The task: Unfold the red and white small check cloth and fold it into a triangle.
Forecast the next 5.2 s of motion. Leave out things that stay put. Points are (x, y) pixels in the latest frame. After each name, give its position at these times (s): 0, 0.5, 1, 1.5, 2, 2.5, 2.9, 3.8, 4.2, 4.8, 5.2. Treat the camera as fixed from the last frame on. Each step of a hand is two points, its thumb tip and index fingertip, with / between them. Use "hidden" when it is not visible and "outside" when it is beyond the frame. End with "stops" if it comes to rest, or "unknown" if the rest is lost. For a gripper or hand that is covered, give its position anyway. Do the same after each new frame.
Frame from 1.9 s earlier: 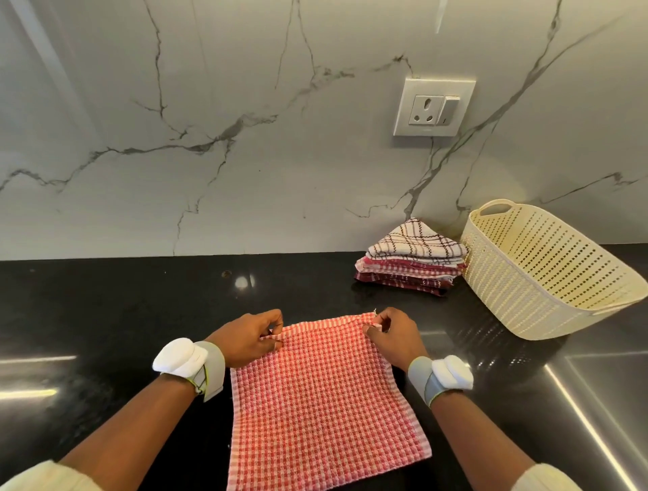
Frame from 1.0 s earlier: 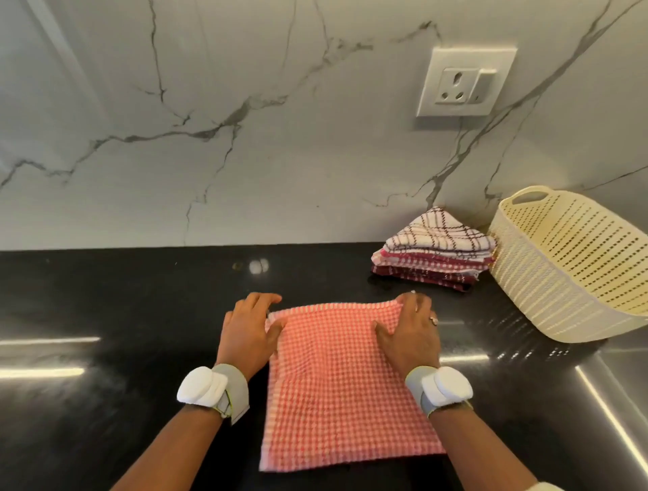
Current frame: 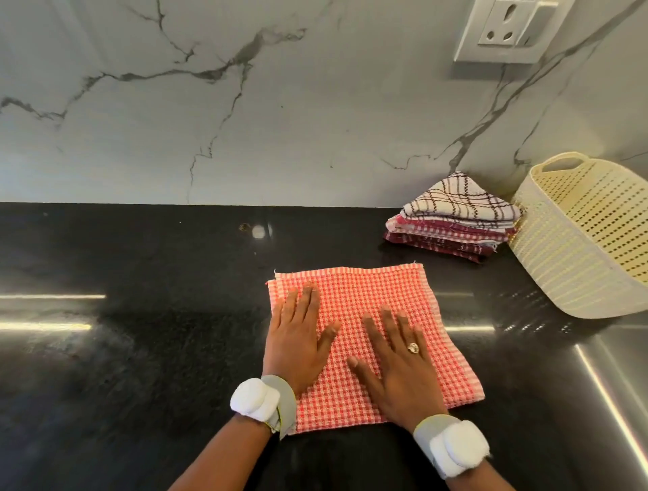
red and white small check cloth: (359, 344) (362, 341) (360, 346) (360, 345) (363, 343) (360, 343) (352, 349) (352, 349) (352, 319) (343, 332) (345, 340)
left hand: (336, 320)/(313, 283) (333, 328)/(316, 291) (316, 365)/(308, 329) (295, 329)/(279, 305) (298, 295)/(284, 292) (279, 282)/(273, 284) (271, 295)/(267, 293) (305, 320)/(300, 294) (315, 356)/(303, 313) (327, 372)/(289, 312) (326, 374)/(290, 312)
right hand: (359, 356)/(378, 310) (402, 340)/(445, 311) (405, 290)/(437, 282) (401, 276)/(414, 266) (417, 275)/(418, 276) (419, 275)/(424, 276) (406, 269)/(412, 270) (393, 285)/(417, 274) (390, 238)/(396, 233) (361, 392)/(355, 372) (363, 408)/(357, 382)

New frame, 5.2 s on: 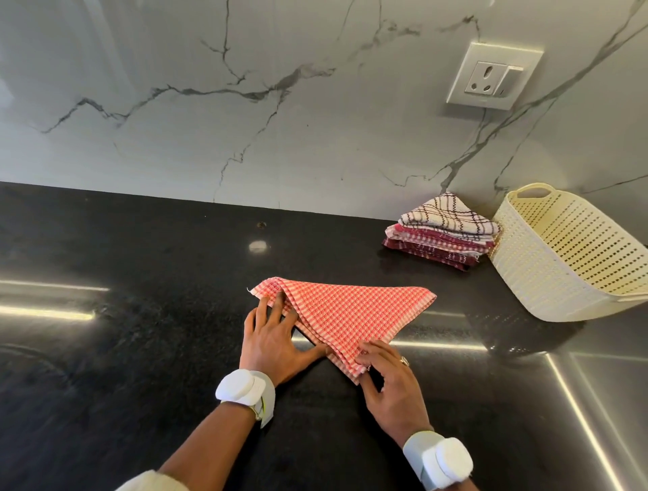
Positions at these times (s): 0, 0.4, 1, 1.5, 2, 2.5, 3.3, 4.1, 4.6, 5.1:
red and white small check cloth: (346, 319) (350, 318) (334, 319) (349, 321) (385, 294) (373, 292) (360, 291) (362, 298) (362, 300) (432, 233)
left hand: (330, 344)/(300, 295) (344, 314)/(331, 284) (330, 320)/(308, 286) (324, 317)/(309, 285) (341, 337)/(327, 312) (333, 338)/(323, 294) (366, 304)/(346, 275) (343, 301)/(328, 289) (350, 302)/(338, 293) (422, 219)/(419, 208)
right hand: (359, 378)/(355, 355) (354, 380)/(354, 355) (338, 318)/(341, 295) (397, 309)/(415, 298) (434, 245)/(435, 235) (331, 303)/(328, 295) (369, 298)/(382, 274) (403, 310)/(415, 297) (400, 314)/(411, 307) (486, 239)/(495, 223)

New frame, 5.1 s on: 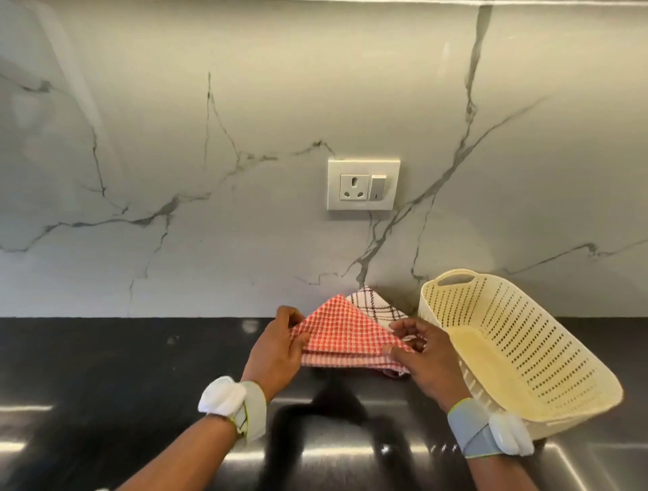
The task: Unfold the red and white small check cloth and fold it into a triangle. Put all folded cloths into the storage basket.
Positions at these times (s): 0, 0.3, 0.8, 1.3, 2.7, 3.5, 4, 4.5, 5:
red and white small check cloth: (344, 336) (365, 299) (361, 302) (363, 303) (377, 303) (377, 303) (377, 303) (367, 301) (352, 259)
cream plastic storage basket: (508, 354) (508, 354) (508, 354) (508, 354) (242, 429) (258, 370) (263, 362) stops
left hand: (309, 332)/(304, 321) (340, 293)/(335, 276) (398, 326)/(388, 295) (401, 344)/(386, 312) (141, 460)/(156, 432) (195, 353)/(199, 338) (267, 337)/(264, 300) (300, 350)/(297, 304) (285, 322)/(270, 267)
right hand: (384, 350)/(390, 330) (404, 307)/(404, 302) (413, 342)/(407, 324) (476, 387)/(492, 334) outside (274, 405)/(286, 418) (334, 319)/(340, 324) (376, 310)/(400, 304) (370, 250)/(373, 251)

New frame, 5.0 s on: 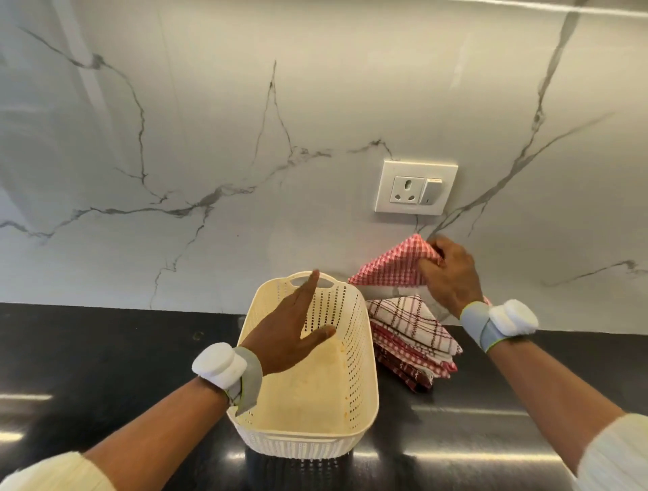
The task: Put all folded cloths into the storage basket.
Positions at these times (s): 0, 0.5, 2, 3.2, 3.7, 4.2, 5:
red and white small check cloth: (403, 265) (313, 290) (311, 356) (322, 364) stops
white cloth with dark plaid lines: (413, 322) (413, 322) (413, 322) (403, 317) (400, 312) (382, 269) (309, 356)
left hand: (336, 327)/(318, 269) (299, 272)/(291, 255) (287, 375)/(311, 341) (348, 323)/(359, 329) (340, 316)/(347, 309) (367, 289)/(361, 237) (293, 360)/(297, 335)
right hand: (422, 256)/(424, 258) (322, 266)/(316, 270) (332, 339)/(329, 332) (421, 310)/(429, 311) (414, 315)/(428, 314) (393, 273)/(404, 255) (316, 381)/(308, 338)

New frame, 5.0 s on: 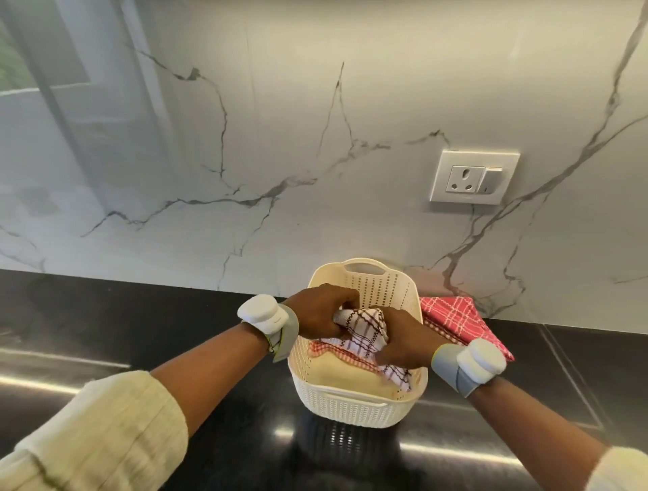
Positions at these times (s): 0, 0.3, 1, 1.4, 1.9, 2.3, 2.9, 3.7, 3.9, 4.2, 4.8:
white cloth with dark plaid lines: (364, 336) (362, 359) (349, 378) (375, 382) stops
pink plaid cloth: (461, 320) (461, 320) (461, 320) (461, 320) (456, 315) (454, 315) (509, 292) (385, 288) (371, 301) (363, 328) (392, 334)
left hand: (352, 336)/(355, 314) (339, 345)/(358, 333) (318, 365)/(345, 357) (346, 355)/(364, 341) (400, 349)/(409, 316) (390, 317)/(408, 288) (478, 301)/(472, 266) (361, 277)/(359, 260) (356, 288)/(357, 275) (353, 312)/(352, 305) (391, 308)/(387, 301)
right hand: (373, 357)/(364, 318) (380, 363)/(365, 339) (376, 384)/(371, 375) (379, 336)/(373, 333) (471, 325)/(487, 332) (463, 328)/(471, 322) (501, 305)/(523, 290) (390, 298)/(393, 271) (380, 302)/(390, 272) (372, 324)/(384, 292) (409, 283)/(410, 283)

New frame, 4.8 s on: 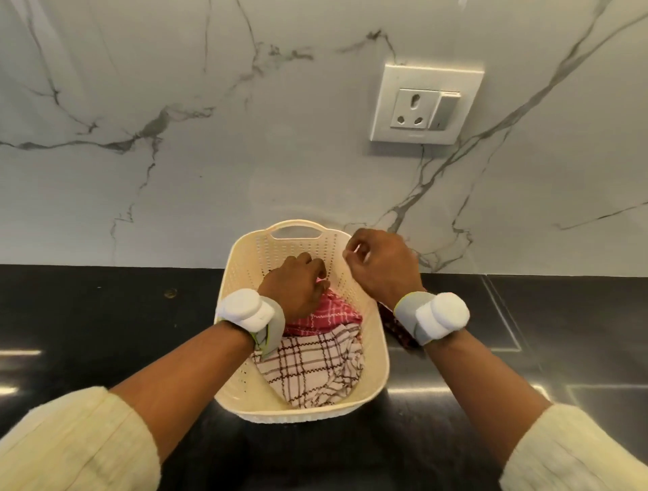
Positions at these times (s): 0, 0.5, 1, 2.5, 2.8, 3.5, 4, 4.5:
pink plaid cloth: (324, 314) (310, 303) stops
red and white gingham cloth with striped border: (398, 294) (391, 285) (393, 276) (296, 368) (299, 368) (307, 360) (312, 361) (297, 354)
maroon plaid cloth: (398, 330) (398, 330) (398, 330) (398, 330) (398, 330) (398, 330) (396, 299) (388, 217)
left hand: (327, 277)/(324, 268) (327, 317)/(339, 291) (328, 316)/(337, 295) (261, 357)/(282, 347) (273, 354)/(287, 345) (323, 361)/(334, 298) (324, 366)/(331, 309) (291, 280)/(292, 239)
right hand: (346, 248)/(347, 248) (389, 283)/(408, 284) (397, 271)/(413, 262) (326, 361)/(315, 354) (329, 352)/(310, 327) (390, 270)/(391, 269) (380, 304)/(410, 301) (389, 223)/(398, 214)

